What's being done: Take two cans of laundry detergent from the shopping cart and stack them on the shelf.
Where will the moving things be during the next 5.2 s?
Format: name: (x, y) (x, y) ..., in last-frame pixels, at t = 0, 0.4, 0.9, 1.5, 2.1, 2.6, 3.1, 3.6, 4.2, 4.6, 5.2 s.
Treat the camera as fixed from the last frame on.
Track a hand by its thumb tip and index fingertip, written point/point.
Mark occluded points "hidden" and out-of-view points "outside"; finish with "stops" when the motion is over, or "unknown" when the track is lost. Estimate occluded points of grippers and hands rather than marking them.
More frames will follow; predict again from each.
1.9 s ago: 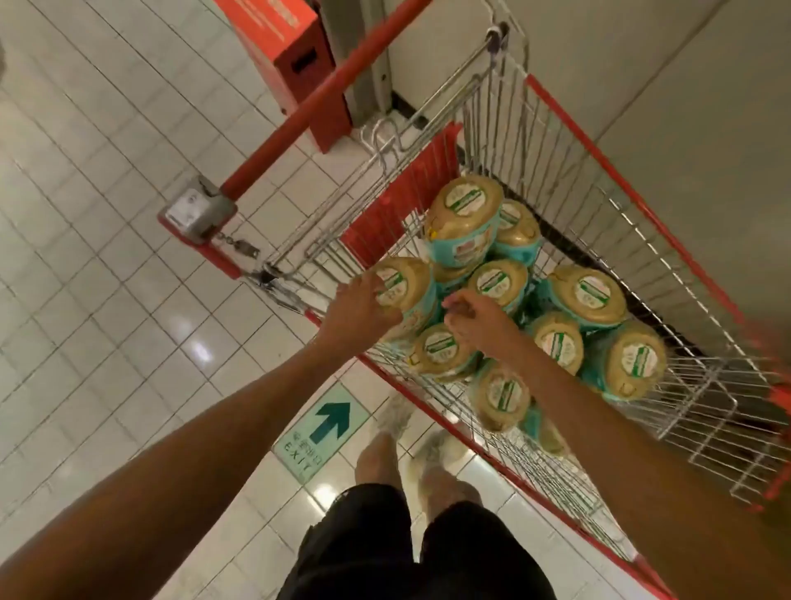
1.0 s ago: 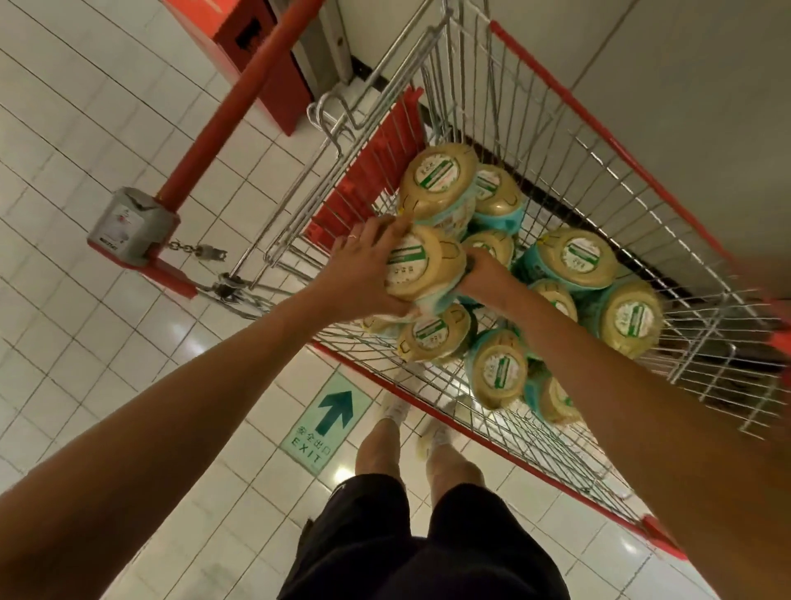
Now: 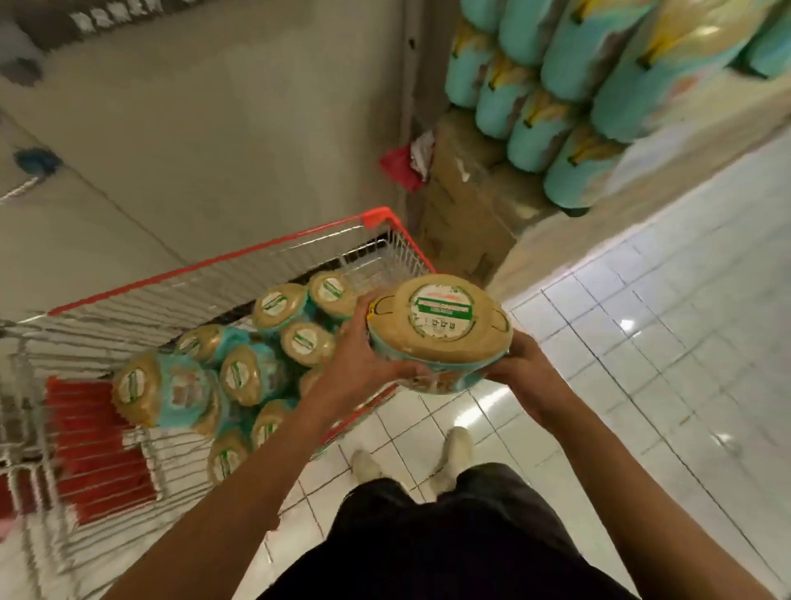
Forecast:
teal detergent jug with gold lid: (440, 332) (691, 390) outside outside (725, 111) (634, 91) (589, 80) (563, 68) stops
left hand: (431, 365)/(393, 289) (724, 421)/(707, 330) outside outside outside/(740, 82) (712, 62)/(649, 52) (644, 69)/(604, 49) (611, 66)/(592, 31) (611, 70)/(590, 38) (663, 78)/(649, 73) outside
right hand: (477, 367)/(463, 336) (731, 442)/(731, 414) outside outside outside/(771, 89) (699, 83)/(660, 78) (652, 73)/(624, 52) (617, 65)/(599, 33) (616, 66)/(600, 41) (676, 66)/(673, 58) outside

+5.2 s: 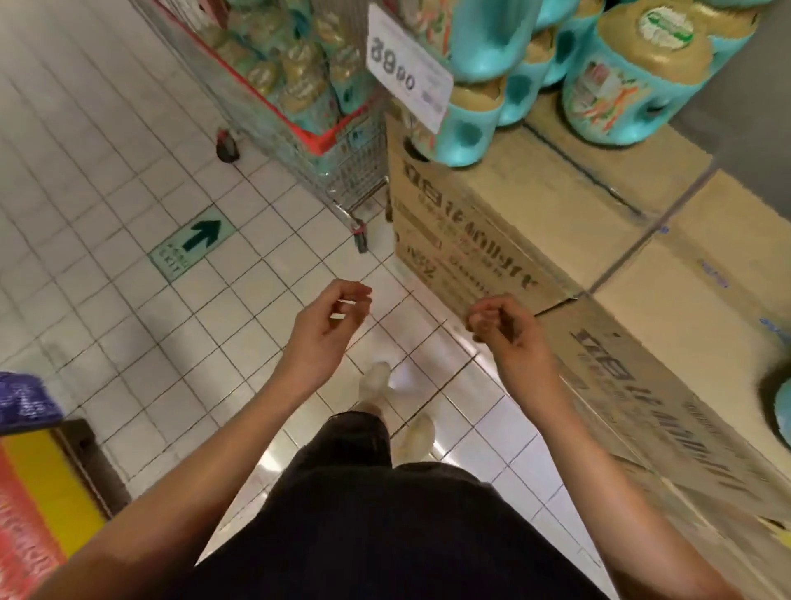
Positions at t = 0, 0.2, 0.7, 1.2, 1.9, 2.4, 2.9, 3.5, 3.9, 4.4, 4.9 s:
teal detergent jug with gold lid: hidden hidden hidden (274, 37) (274, 37) (274, 37) (274, 37) (288, 51) (274, 55) (267, 53) (271, 62)
left hand: (364, 302)/(372, 293) (254, 337)/(264, 328) (65, 262)/(83, 258) (54, 83)/(60, 78) outside outside (224, 12)/(222, 23) (293, 16)/(289, 11) (298, 33)/(306, 33) (281, 39)/(284, 43) (300, 31)/(309, 57)
right hand: (473, 319)/(470, 309) (388, 337)/(376, 333) (200, 245)/(191, 243) (160, 63)/(159, 64) outside outside outside outside (288, 10)/outside (289, 3)/outside (293, 6)/outside

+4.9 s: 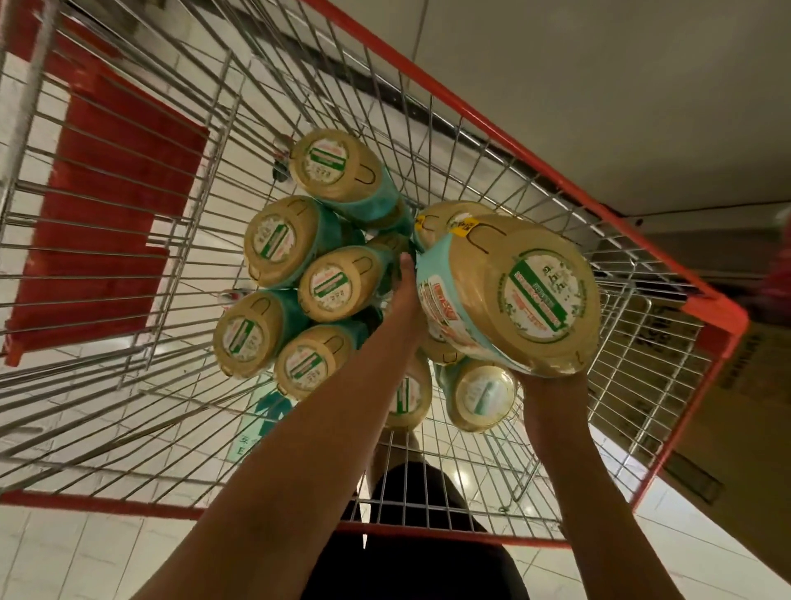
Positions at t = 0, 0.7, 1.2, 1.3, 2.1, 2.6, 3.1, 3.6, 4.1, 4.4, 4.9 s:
teal detergent jug with gold lid: (512, 297) (510, 308) (533, 349) (565, 398) outside outside outside outside outside outside outside
teal detergent jug with gold lid: (346, 282) (352, 294) (343, 287) (325, 295) outside outside outside outside outside outside outside
left hand: (416, 259)/(428, 272) (374, 269)/(388, 289) (312, 335)/(337, 339) (298, 374)/(328, 358) outside outside outside outside outside outside outside
right hand: (504, 354)/(521, 318) (511, 358)/(524, 323) (517, 448)/(541, 385) (530, 495)/(552, 427) outside outside outside outside outside outside outside

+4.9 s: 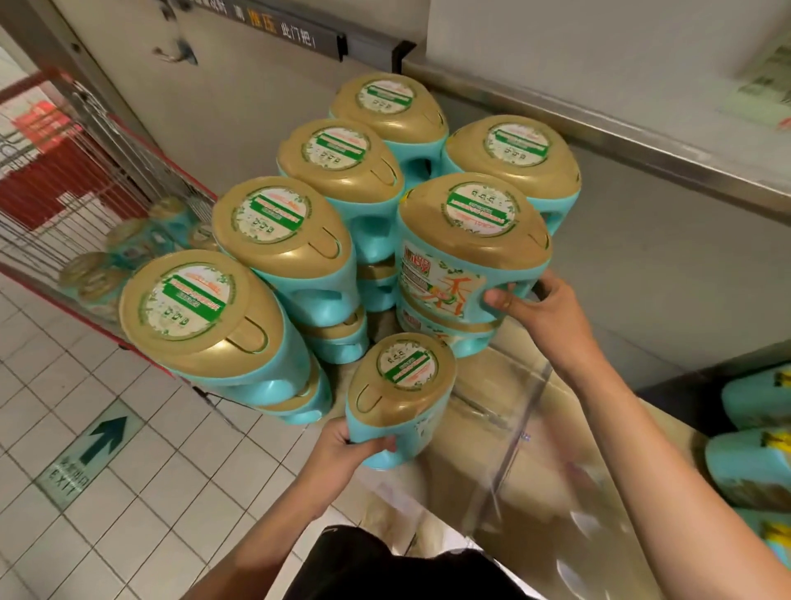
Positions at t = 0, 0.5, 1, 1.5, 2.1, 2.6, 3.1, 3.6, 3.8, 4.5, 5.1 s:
teal detergent jug with gold lid: (400, 396) (397, 395) (437, 425) (445, 410) (424, 363) (422, 353) (422, 353) (422, 353) hidden hidden hidden
left hand: (393, 435)/(394, 440) (382, 435)/(384, 442) (449, 502)/(445, 487) (387, 467)/(403, 455) (403, 417)/(377, 379) (384, 431)/(385, 414) outside outside outside outside outside
right hand: (487, 296)/(492, 270) (512, 314)/(527, 305) (467, 411)/(452, 390) (420, 504)/(479, 418) (427, 401)/(441, 370) (457, 427)/(467, 418) (383, 592)/(382, 594) outside outside outside outside

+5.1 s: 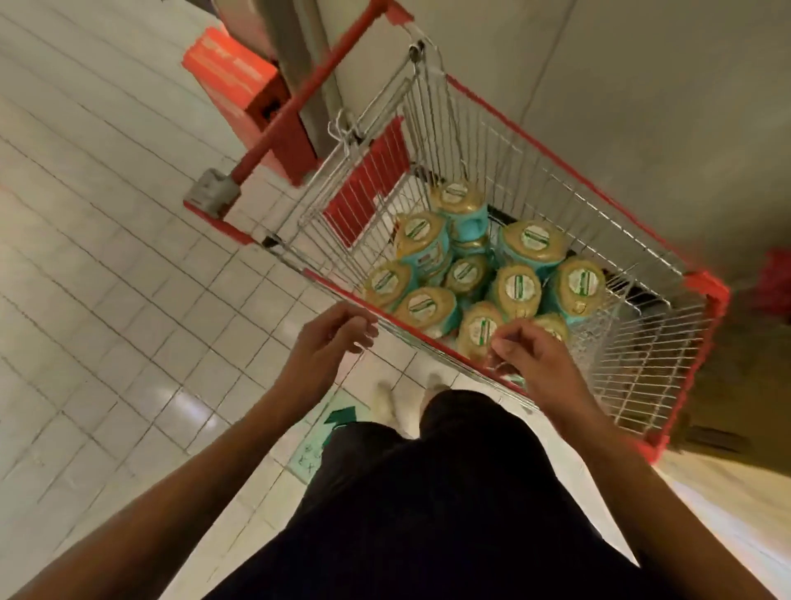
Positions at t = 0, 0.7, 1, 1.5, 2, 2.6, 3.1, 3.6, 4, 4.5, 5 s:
teal detergent jug with gold lid: (460, 208) (460, 208) (460, 208) (459, 206) (473, 190) (517, 220) (501, 226) (522, 213) (531, 237) (513, 400) outside
teal detergent jug with gold lid: (423, 242) (423, 242) (423, 242) (425, 245) (440, 238) (439, 236) (442, 226) (438, 227) (432, 195) (450, 287) outside
left hand: (360, 317)/(374, 324) (453, 214)/(461, 215) (451, 209)/(444, 209) (450, 229)/(437, 225) (438, 234)/(443, 227) (436, 245)/(446, 230) (443, 242)/(448, 230) (433, 225)/(422, 229) (423, 201)/(421, 205) (424, 293)/(410, 288) outside
right hand: (493, 343)/(491, 347) (512, 237)/(512, 239) (480, 220)/(485, 212) (460, 226)/(480, 216) (464, 208)/(485, 206) (497, 239)/(520, 232) (484, 248)/(504, 239) (506, 235)/(524, 227) (509, 260)/(530, 257) (457, 409)/(482, 416) outside

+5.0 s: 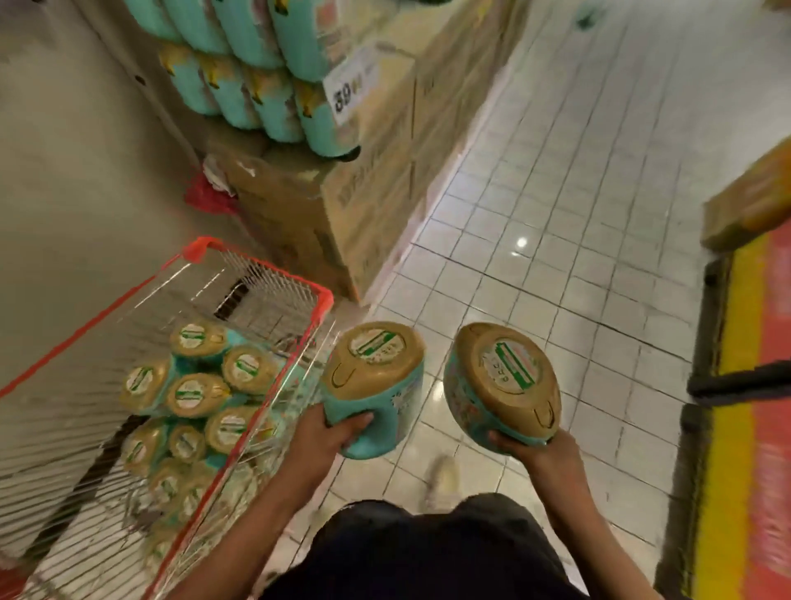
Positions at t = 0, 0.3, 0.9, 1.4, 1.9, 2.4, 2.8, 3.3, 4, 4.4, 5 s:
teal detergent jug with gold lid: (502, 385) (632, 313) (669, 118) (591, 8) outside outside outside outside stops
teal detergent jug with gold lid: (372, 386) (484, 298) (553, 112) (520, 38) (452, 30) outside outside (398, 3) (371, 50) (376, 38) (376, 38)
left hand: (371, 418)/(369, 408) (484, 330)/(473, 321) (550, 133)/(540, 132) (528, 55)/(510, 52) (472, 44)/(467, 54) (438, 10)/(426, 21) (428, 7)/(428, 12) (418, 4)/(408, 24) (394, 43)/(392, 50) (408, 52)/(404, 52) (403, 65)/(397, 55)
right hand: (489, 442)/(501, 418) (620, 359)/(617, 347) (655, 157)/(655, 158) (602, 37)/(588, 46) outside outside outside outside outside (404, 27)/(389, 14) (408, 35)/(410, 21)

